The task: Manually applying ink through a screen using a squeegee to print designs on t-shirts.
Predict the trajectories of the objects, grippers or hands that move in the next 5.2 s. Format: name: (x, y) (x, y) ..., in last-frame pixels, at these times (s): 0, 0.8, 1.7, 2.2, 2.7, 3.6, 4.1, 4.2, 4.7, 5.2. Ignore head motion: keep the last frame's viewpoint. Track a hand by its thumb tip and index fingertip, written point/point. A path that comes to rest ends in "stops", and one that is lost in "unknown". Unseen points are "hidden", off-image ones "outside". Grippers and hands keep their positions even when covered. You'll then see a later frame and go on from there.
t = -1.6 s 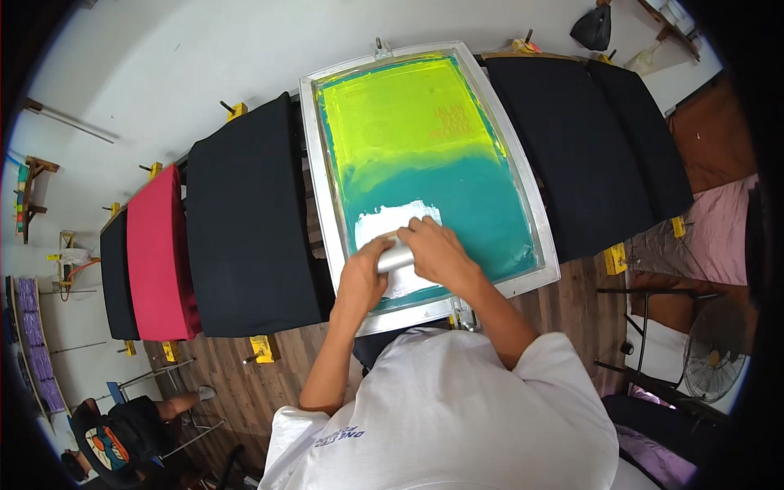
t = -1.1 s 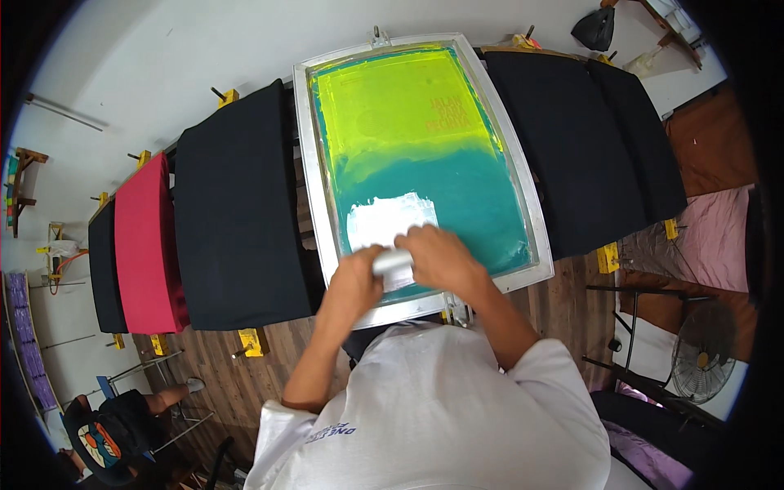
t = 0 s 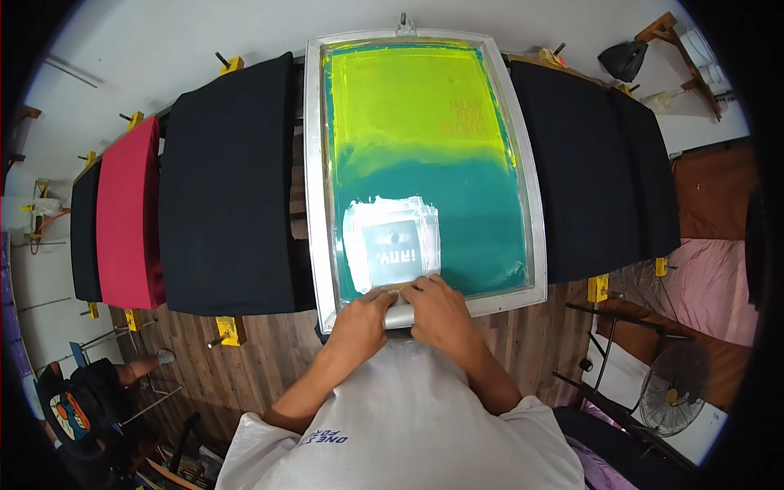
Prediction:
squeegee with aluminium handle and yellow blade: (399, 309) (398, 312) (386, 279) (393, 301) (385, 245) (398, 227) (405, 279) (406, 294) (400, 253) (396, 281)
left hand: (378, 321)/(391, 293) (372, 324)/(393, 291) (366, 294)/(386, 264) (364, 320)/(386, 283) (364, 260)/(383, 229) (374, 237)/(388, 222) (382, 294)/(393, 266) (382, 307)/(394, 278) (375, 268)/(395, 241) (374, 293)/(395, 271)
right hand: (421, 314)/(408, 295) (423, 313)/(406, 293) (411, 280)/(400, 267) (410, 305)/(399, 284) (407, 247)/(397, 231) (421, 232)/(403, 215) (429, 289)/(410, 263) (429, 300)/(411, 276) (423, 257)/(409, 242) (424, 284)/(408, 272)

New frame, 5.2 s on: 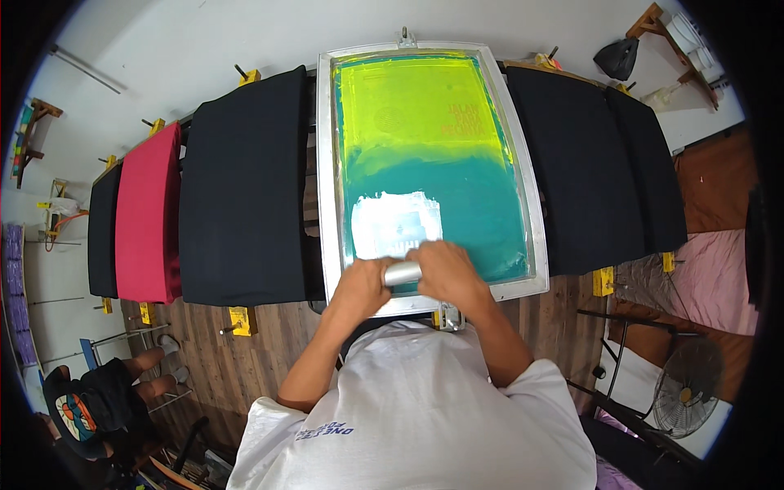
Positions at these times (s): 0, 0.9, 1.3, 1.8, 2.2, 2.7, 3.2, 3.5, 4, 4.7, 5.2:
squeegee with aluminium handle and yellow blade: (402, 271) (407, 266) (409, 274) (400, 241) (391, 251) (398, 247) (393, 251) (404, 261) (400, 251) (397, 244) (378, 226)
left hand: (381, 282)/(401, 261) (385, 274)/(403, 253) (387, 287)/(403, 264) (382, 255)/(394, 239) (376, 265)/(391, 237) (382, 262)/(396, 234) (376, 271)/(387, 243) (391, 286)/(402, 257) (377, 274)/(396, 244) (373, 255)/(389, 229) (356, 236)/(367, 220)
right hand: (428, 273)/(414, 263) (427, 271)/(417, 255) (430, 281)/(418, 264) (424, 254)/(413, 242) (416, 257)/(408, 238) (421, 258)/(412, 238) (420, 267)/(397, 239) (431, 282)/(410, 253) (425, 264)/(406, 244) (424, 247)/(404, 229) (404, 229)/(392, 216)

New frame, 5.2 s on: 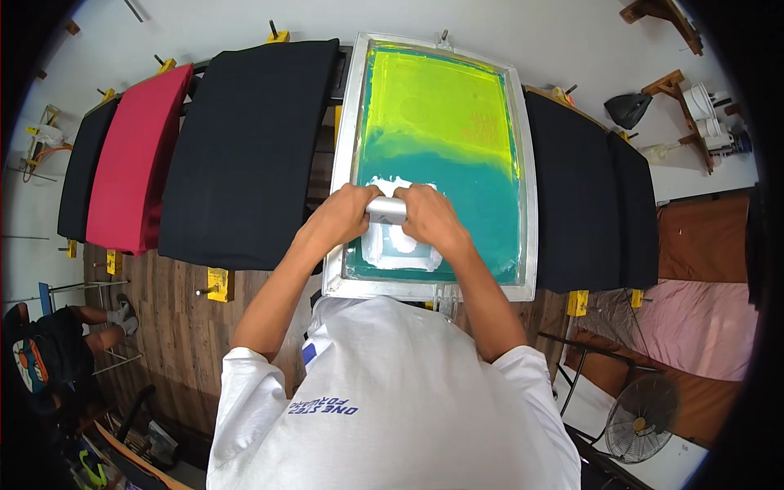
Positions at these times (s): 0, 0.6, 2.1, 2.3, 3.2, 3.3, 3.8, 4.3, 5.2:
squeegee with aluminium handle and yellow blade: (386, 209) (395, 266) (406, 238) (407, 259) (405, 272) (408, 241) (408, 277) (412, 230) (416, 250)
left hand: (363, 215)/(377, 201) (371, 278)/(380, 263) (378, 252)/(399, 224) (381, 279)/(402, 247) (379, 276)/(400, 252) (382, 251)/(399, 232) (384, 288)/(401, 261) (385, 241)/(401, 221) (394, 267)/(407, 246)
right hand: (410, 217)/(400, 203) (422, 268)/(404, 255) (431, 254)/(410, 226) (433, 281)/(410, 249) (427, 276)/(410, 254) (431, 248)/(413, 230) (430, 285)/(417, 263) (431, 239)/(419, 220) (438, 270)/(422, 238)

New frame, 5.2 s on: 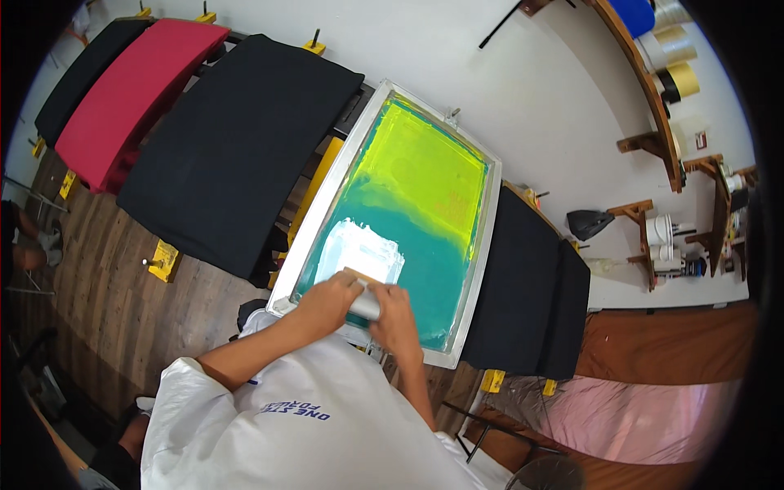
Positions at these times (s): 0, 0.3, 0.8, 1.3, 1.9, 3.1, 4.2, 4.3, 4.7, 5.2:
squeegee with aluminium handle and yellow blade: (364, 296) (372, 302) (364, 306) (380, 273) (382, 282) (354, 317) (350, 297) (349, 305) (367, 269) (354, 288)
left hand: (340, 306)/(358, 290) (344, 308)/(360, 292) (342, 315)/(356, 294) (353, 277)/(370, 259) (353, 286)/(370, 273) (329, 319)/(351, 302) (332, 302)/(351, 286) (328, 309)/(347, 294) (344, 271)/(362, 261) (333, 290)/(351, 277)
right hand: (378, 320)/(372, 288) (385, 315)/(373, 289) (377, 327)/(370, 293) (391, 285)/(381, 258) (392, 297)/(382, 272) (370, 332)/(361, 303) (364, 310)/(360, 290) (363, 317)/(357, 299) (379, 284)/(374, 271) (369, 300)/(363, 287)

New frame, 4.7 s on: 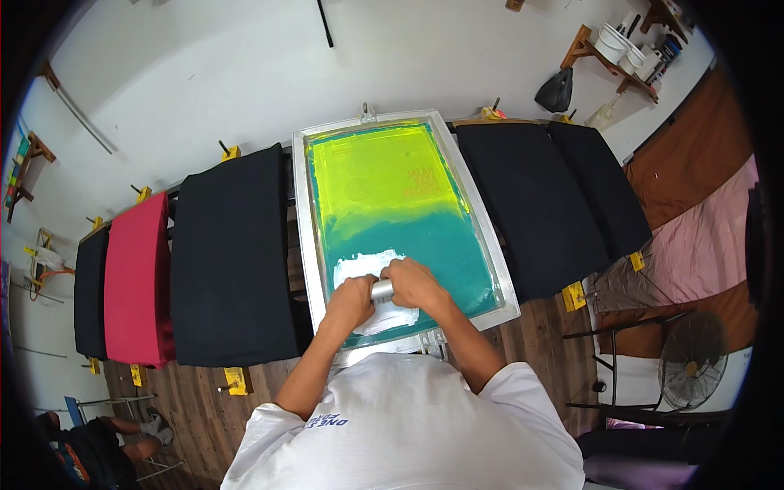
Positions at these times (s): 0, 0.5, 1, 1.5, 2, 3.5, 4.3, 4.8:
squeegee with aluminium handle and yellow blade: (381, 288) (380, 310) (376, 293) (379, 318) (385, 332) (385, 331) (396, 340) (397, 341)
left hand: (364, 302)/(373, 285) (363, 323)/(372, 303) (359, 303)/(373, 281) (363, 328)/(374, 308) (367, 349)/(380, 321) (368, 345)/(379, 322) (371, 364)/(384, 334) (376, 370)/(386, 335)
right hand: (400, 292)/(389, 285) (399, 311)/(388, 304) (396, 294)/(384, 281) (400, 316)/(389, 308) (405, 334)/(391, 320) (406, 333)/(393, 319) (444, 361)/(453, 358) (441, 357)/(440, 366)

